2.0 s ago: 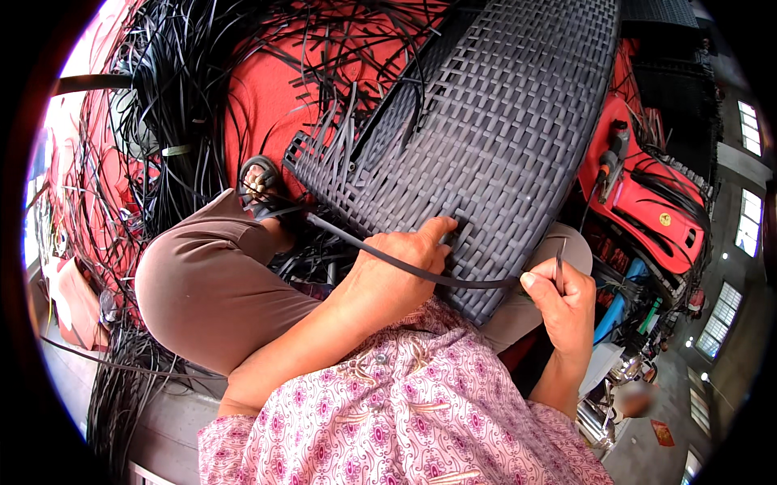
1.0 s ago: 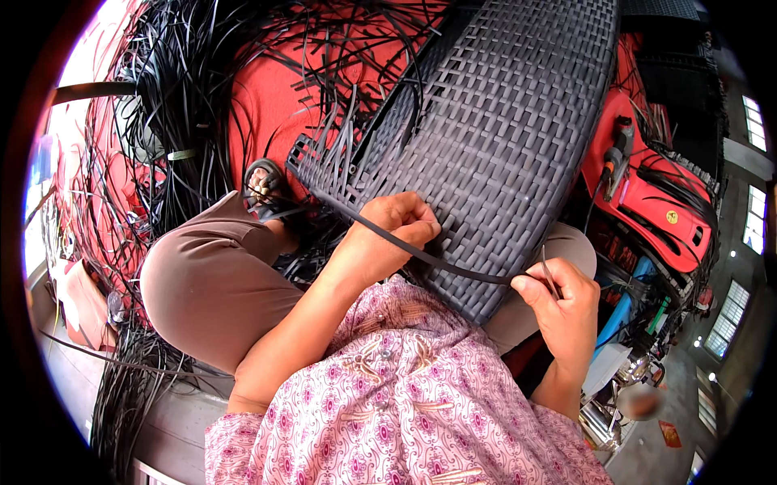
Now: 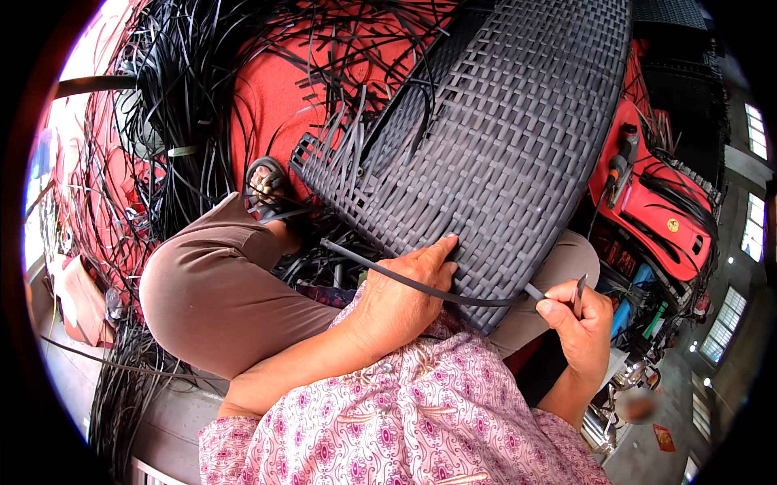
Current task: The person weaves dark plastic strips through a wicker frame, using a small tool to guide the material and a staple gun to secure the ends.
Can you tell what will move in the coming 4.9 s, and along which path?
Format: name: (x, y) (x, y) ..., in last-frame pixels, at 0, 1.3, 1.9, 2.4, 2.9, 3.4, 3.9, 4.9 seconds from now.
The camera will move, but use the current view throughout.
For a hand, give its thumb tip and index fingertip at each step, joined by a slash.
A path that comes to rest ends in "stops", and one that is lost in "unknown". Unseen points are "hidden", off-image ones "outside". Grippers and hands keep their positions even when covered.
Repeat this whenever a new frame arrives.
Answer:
dark plastic weaving strip: (452, 297) (447, 290) (449, 277) (449, 291) (451, 300) (448, 295) (447, 293) (450, 303)
small pointed metal weaving tool: (578, 298) (568, 292) (562, 288) (570, 293) (574, 298) (566, 291) (566, 292) (578, 297)
left hand: (449, 270)/(449, 239) (436, 248)/(443, 222) (435, 227)/(431, 225) (432, 229)/(425, 218) (440, 251)/(440, 231) (435, 242)/(437, 224) (423, 237)/(428, 219) (419, 223)/(416, 215)
right hand: (540, 306)/(550, 305) (536, 295)/(542, 299) (531, 290)/(541, 295) (537, 296)/(545, 297) (541, 301)/(551, 302) (534, 294)/(541, 297) (533, 295)/(540, 298) (539, 301)/(547, 298)

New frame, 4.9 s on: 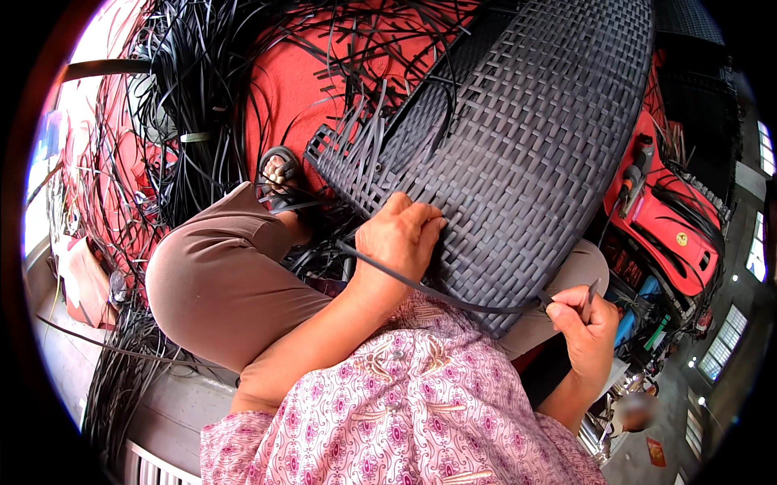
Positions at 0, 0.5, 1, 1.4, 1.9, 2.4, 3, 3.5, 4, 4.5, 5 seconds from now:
dark plastic weaving strip: (461, 304) (463, 305) (461, 293) (461, 288) (459, 285) (459, 304) (460, 304) (460, 297) (460, 297) (454, 287) (455, 307)
left hand: (435, 223)/(432, 214) (446, 244)/(444, 221) (430, 228)/(440, 210) (430, 213)/(434, 205) (421, 203)/(415, 203) (430, 220)/(424, 214) (436, 235)/(434, 218) (421, 217)/(430, 198) (422, 205)/(418, 200) (414, 197)/(410, 201) (427, 226)/(425, 209)

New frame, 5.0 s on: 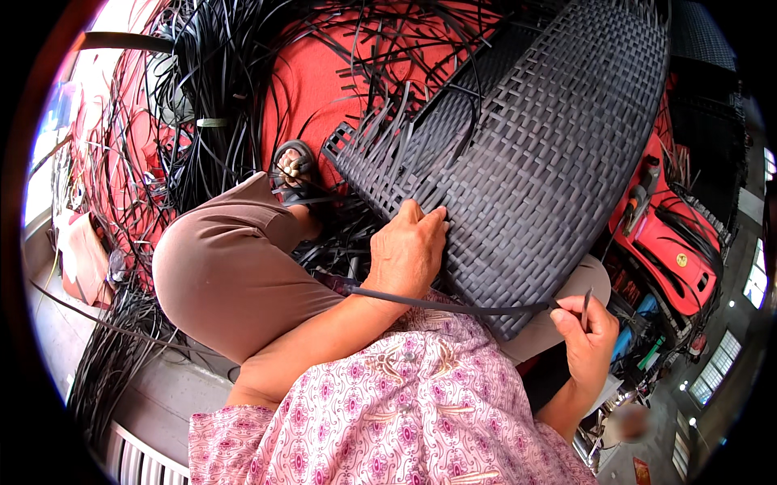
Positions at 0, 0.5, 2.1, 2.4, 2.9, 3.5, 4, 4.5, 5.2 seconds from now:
small pointed metal weaving tool: (585, 313) (588, 310) (590, 312) (593, 317) (599, 320) (601, 320) (603, 319) (601, 315) (595, 312)
left hand: (444, 229)/(443, 212) (444, 221)/(438, 205) (429, 211)/(426, 201) (435, 219)/(436, 203) (441, 221)/(435, 201) stops
right hand: (556, 315)/(566, 309) (554, 309)/(563, 306) (558, 317)/(566, 308) (561, 323)/(569, 313) (564, 326)/(569, 319) (562, 328)/(568, 321) (562, 330)/(566, 323) (562, 321)/(559, 310) (559, 317)/(559, 309)

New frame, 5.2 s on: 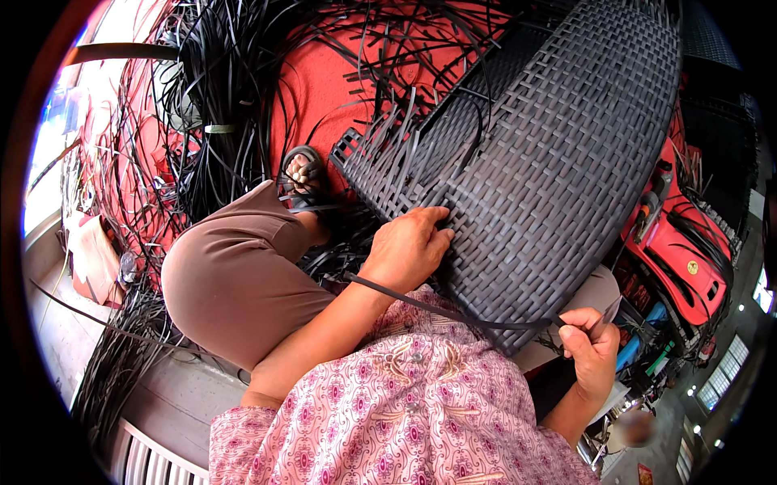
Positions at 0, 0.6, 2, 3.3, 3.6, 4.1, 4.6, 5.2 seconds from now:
dark woven wicker frame: (534, 167) (535, 169) (539, 168) (528, 158) (524, 154) (538, 152) (542, 157) (545, 157)
dark plastic weaving strip: (467, 320) (468, 312) (473, 300) (451, 260) (452, 266) (462, 262) (474, 262) (481, 264)
small pointed metal weaving tool: (601, 325) (597, 325) (590, 322) (457, 151) (463, 152) (472, 151) (479, 152) (478, 163)
left hand: (447, 233)/(441, 211) (428, 220)/(437, 204) (430, 209)/(432, 201) (414, 157)/(410, 158) (407, 144)/(409, 145) (410, 174)/(405, 170) (432, 199)/(425, 176) (436, 201)/(430, 169)
right hand: (563, 329)/(564, 321) (558, 323)/(566, 317) (558, 318)/(565, 318) (431, 178)/(433, 179) (433, 175)/(438, 184) (440, 175)/(445, 180) (449, 185)/(454, 183) (457, 200)/(463, 197)

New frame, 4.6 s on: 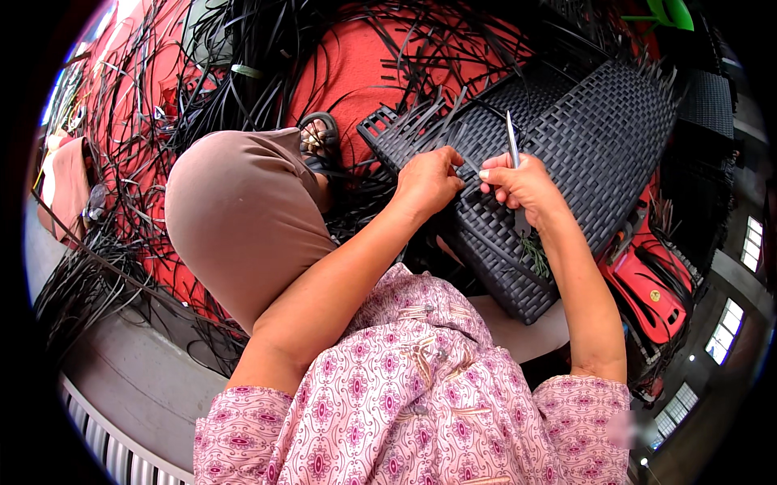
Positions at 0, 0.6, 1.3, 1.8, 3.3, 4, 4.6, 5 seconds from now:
dark woven wicker frame: (559, 167) (559, 168) (556, 173) (556, 173) (558, 176) (555, 184) stops
dark plastic weaving strip: (488, 246) (491, 247) (489, 251) (486, 258) (485, 262) (475, 236) (451, 189) (460, 196)
small pointed metal weaving tool: (514, 150) (509, 160) (489, 164) (493, 164) (499, 158) (619, 352) (574, 356) hidden
left hand: (459, 184)/(454, 163) (461, 187)/(463, 157) (456, 182)/(456, 154) (455, 179)/(453, 163) (452, 172)/(443, 170) (408, 143)/(402, 143) (354, 94)/(351, 95) (366, 97)/(360, 97)
right hand: (483, 172)/(484, 172) (485, 187)/(489, 186) (485, 188)/(489, 190) (484, 199)/(488, 194) (489, 177)/(493, 175) (618, 334)/(610, 329) (561, 354)/(560, 338) (587, 327)/(594, 313)

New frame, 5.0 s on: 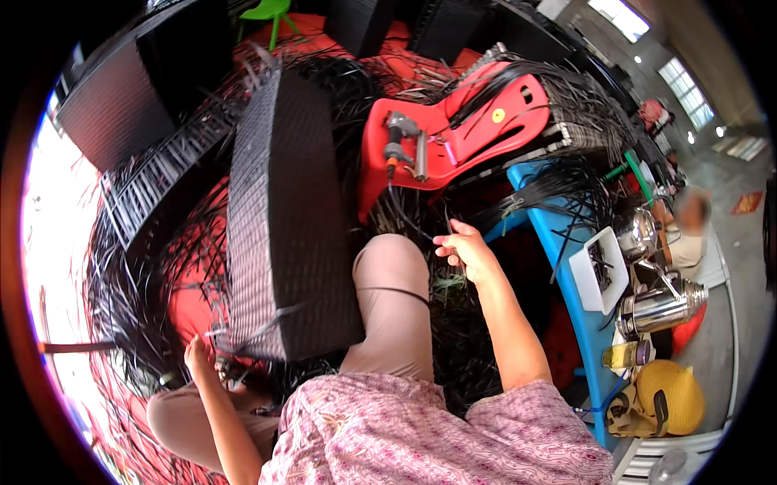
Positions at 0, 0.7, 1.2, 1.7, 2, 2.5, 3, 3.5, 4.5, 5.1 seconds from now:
dark woven wicker frame: (289, 218) (289, 218) (282, 267) (283, 262) (260, 273) (253, 292) (207, 243) (218, 292) (206, 266) (234, 217)
dark plastic weaving strip: (297, 308) (310, 315) (347, 313) (362, 296) (325, 291) hidden hidden hidden hidden hidden
left hand: (195, 336)/(197, 338) (217, 363)/(231, 367) (232, 358)/(257, 350) (231, 356)/(244, 325) (196, 359)/(203, 335) (227, 383)/(236, 361) (141, 344)/(151, 313) (157, 356)/(171, 341) (126, 315)/(141, 297) (149, 282)/(156, 275)
right hand: (448, 241)/(453, 219) (483, 151)/(493, 139) (204, 247)/(208, 236) (221, 260)/(239, 244) (203, 252)/(222, 245) (220, 262)/(238, 260) (194, 227)/(202, 226) (221, 270)/(230, 268) (268, 222)/(267, 232) (301, 203)/(297, 212)

